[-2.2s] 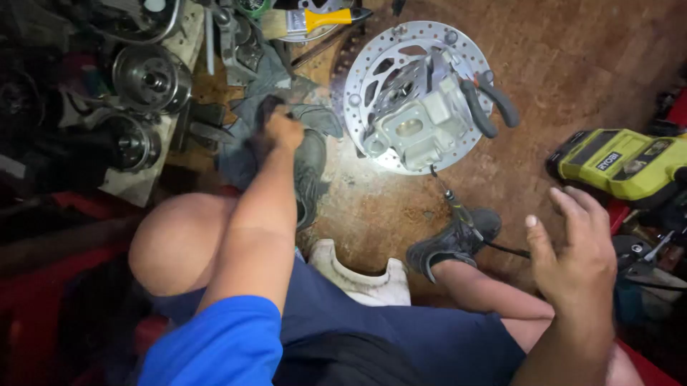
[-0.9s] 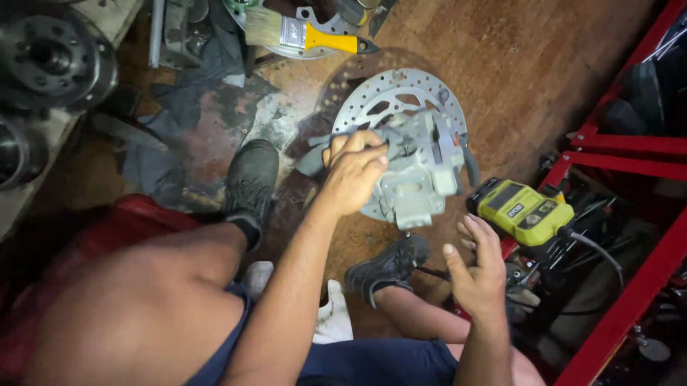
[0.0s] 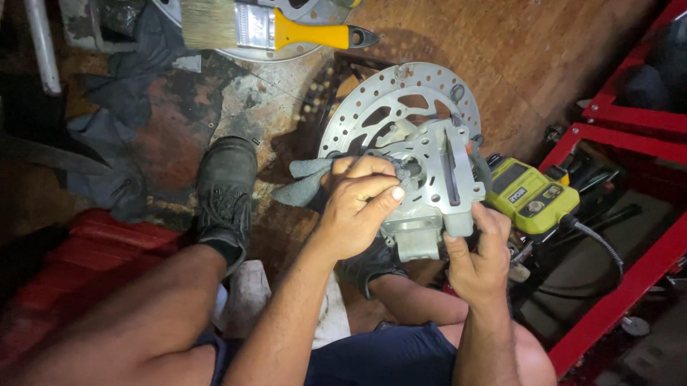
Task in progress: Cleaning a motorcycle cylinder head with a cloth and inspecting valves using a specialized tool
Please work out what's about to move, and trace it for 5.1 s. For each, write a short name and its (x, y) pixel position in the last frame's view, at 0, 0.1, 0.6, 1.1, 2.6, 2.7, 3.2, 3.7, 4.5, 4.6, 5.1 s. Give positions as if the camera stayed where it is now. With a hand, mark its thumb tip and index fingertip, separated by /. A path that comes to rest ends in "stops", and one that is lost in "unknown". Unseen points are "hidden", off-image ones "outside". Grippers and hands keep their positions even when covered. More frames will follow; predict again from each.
aluminium cylinder head: (424, 188) (424, 189) (419, 192) (420, 184) (417, 182) (417, 182) (421, 180) (416, 179) (392, 176) stops
grey cloth rag: (320, 182) (323, 182) (366, 170) (346, 161) (354, 160) (354, 161) (331, 157) (338, 161) (470, 178) (643, 233) (425, 110)
left hand: (400, 191)/(401, 201) (402, 192)/(401, 207) (359, 169)/(373, 172) (379, 194)/(378, 181) (357, 173)/(366, 170) (348, 168)/(359, 162) (372, 183)/(376, 176) (371, 190)/(377, 183) (530, 276)/(554, 249) (525, 271)/(549, 239) (503, 285)/(514, 275)
right hand: (451, 233)/(478, 202) (450, 233)/(477, 203) (451, 235)/(477, 207) (448, 231)/(473, 206) (449, 231)/(465, 208) (449, 230)/(463, 210) (447, 229)/(459, 212) (449, 227)/(472, 203) (665, 218)/outside outside (441, 176)/(432, 156)

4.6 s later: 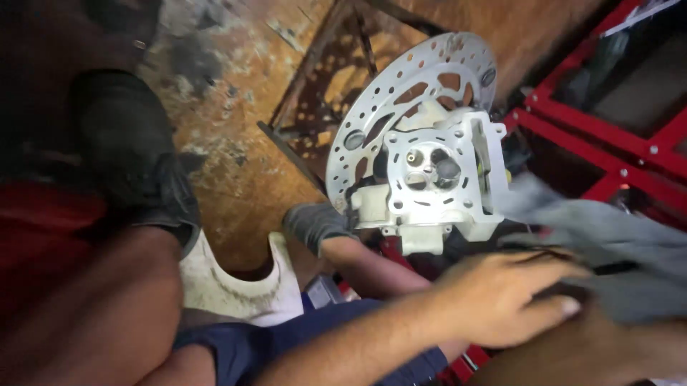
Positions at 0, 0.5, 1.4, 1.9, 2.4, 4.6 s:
grey cloth rag: (606, 247) (470, 105) (479, 113) (473, 98) (479, 103) outside
left hand: (570, 305)/(585, 272) (506, 291)/(512, 280) (504, 272)/(512, 271) (493, 290)/(500, 269) (500, 286)/(502, 271) (471, 304)/(469, 300)
right hand: (646, 234)/(669, 233) (477, 187)/(473, 164) (496, 191)/(491, 163) (499, 187)/(474, 165) (501, 186)/(471, 176) (681, 326)/(674, 277)

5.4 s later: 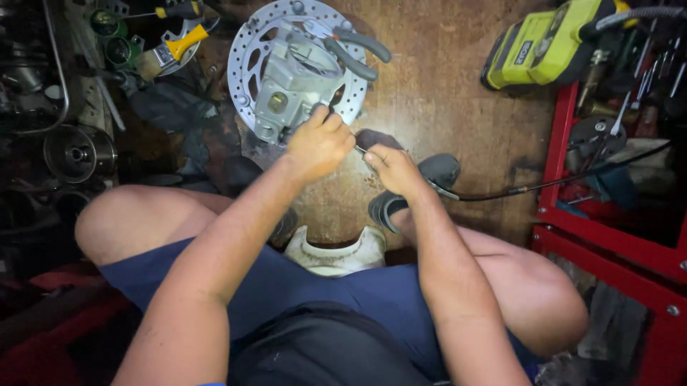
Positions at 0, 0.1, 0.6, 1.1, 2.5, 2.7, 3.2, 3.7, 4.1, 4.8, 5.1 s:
engine valve: hidden hidden hidden hidden (257, 69) (260, 57) (199, 48) hidden hidden hidden hidden
flexible-shaft valve lapping tool: (397, 169) (399, 172) (403, 170) (406, 170) hidden hidden hidden (291, 147) hidden hidden hidden
left hand: (351, 140)/(344, 141) (352, 140)/(344, 141) (340, 130)/(345, 119) (326, 127)/(327, 111) (263, 68)/(272, 63) (264, 59)/(271, 58) (212, 49)/(216, 50) (215, 141)/(214, 136) (207, 129)/(203, 120) (254, 99)/(244, 87) (253, 85)/(237, 75)
right hand: (365, 155)/(362, 157) (366, 155)/(362, 156) (341, 145)/(342, 146) (392, 163)/(397, 167) (334, 90)/(329, 87) (337, 95)/(341, 92) (294, 122)/(310, 86) (296, 71)/(295, 36) outside outside outside

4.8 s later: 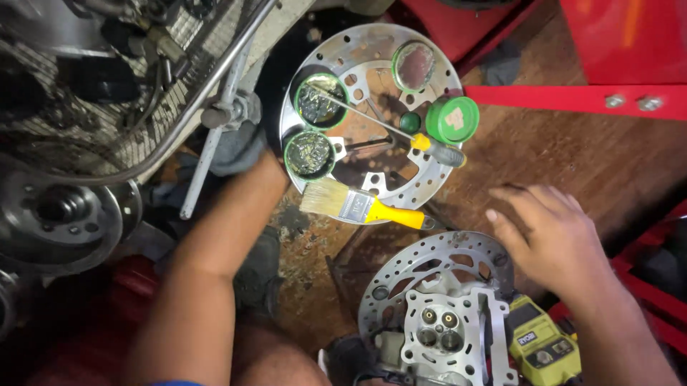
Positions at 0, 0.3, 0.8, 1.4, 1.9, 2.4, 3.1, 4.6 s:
grey knit cloth: (154, 268) (154, 268) (154, 268) (154, 268) (140, 248) (166, 276) outside outside
engine valve: hidden hidden (293, 144) (311, 235) (314, 263) outside outside outside
left hand: (310, 147)/(311, 126) (326, 140)/(317, 111) (306, 160)/(314, 159) (298, 247)/(301, 252) (204, 210)/(169, 212) (164, 245)/(158, 245) outside outside
right hand: (493, 216)/(493, 193) (495, 231)/(498, 207) (445, 328)/(445, 284) (303, 276)/(306, 259) (308, 271)/(311, 272) outside outside outside

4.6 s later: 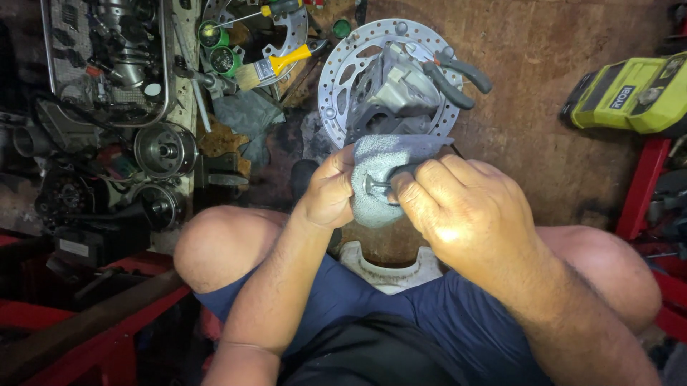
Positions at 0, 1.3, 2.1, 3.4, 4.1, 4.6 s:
grey knit cloth: (386, 172) (388, 171) (396, 136) (241, 125) (319, 75) (339, 67)
engine valve: (376, 184) (373, 183) (403, 176) (296, 40) hidden hidden
left hand: (371, 173)/(389, 155) (371, 172)/(394, 146) (380, 171)/(385, 163) (269, 137)/(290, 126) (358, 108)/(362, 113) (363, 105)/(357, 112)
right hand: (401, 185)/(413, 193) (400, 184)/(413, 205) (411, 176)/(422, 194) (305, 42)/(301, 42) (426, 110)/(432, 80) (404, 114)/(420, 79)

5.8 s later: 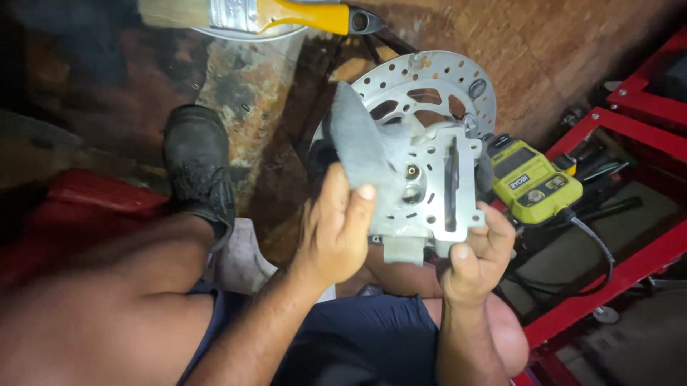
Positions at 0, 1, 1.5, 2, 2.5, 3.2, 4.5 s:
aluminium cylinder head: (427, 193) (436, 179) (432, 181) (438, 177) (441, 177) (444, 224) outside
grey knit cloth: (365, 150) (393, 142) (369, 125) (400, 119) (412, 116) (357, 173) outside
left hand: (365, 190)/(361, 195) (401, 198)/(394, 180) (357, 172)/(344, 136) (398, 193)/(390, 133) (392, 185)/(379, 133) (333, 183)/(313, 150) outside
right hand: (460, 245)/(488, 202) (460, 237)/(489, 193) (466, 239)/(492, 198) (465, 243)/(491, 206) (465, 244)/(492, 205) (466, 271)/(515, 216) outside

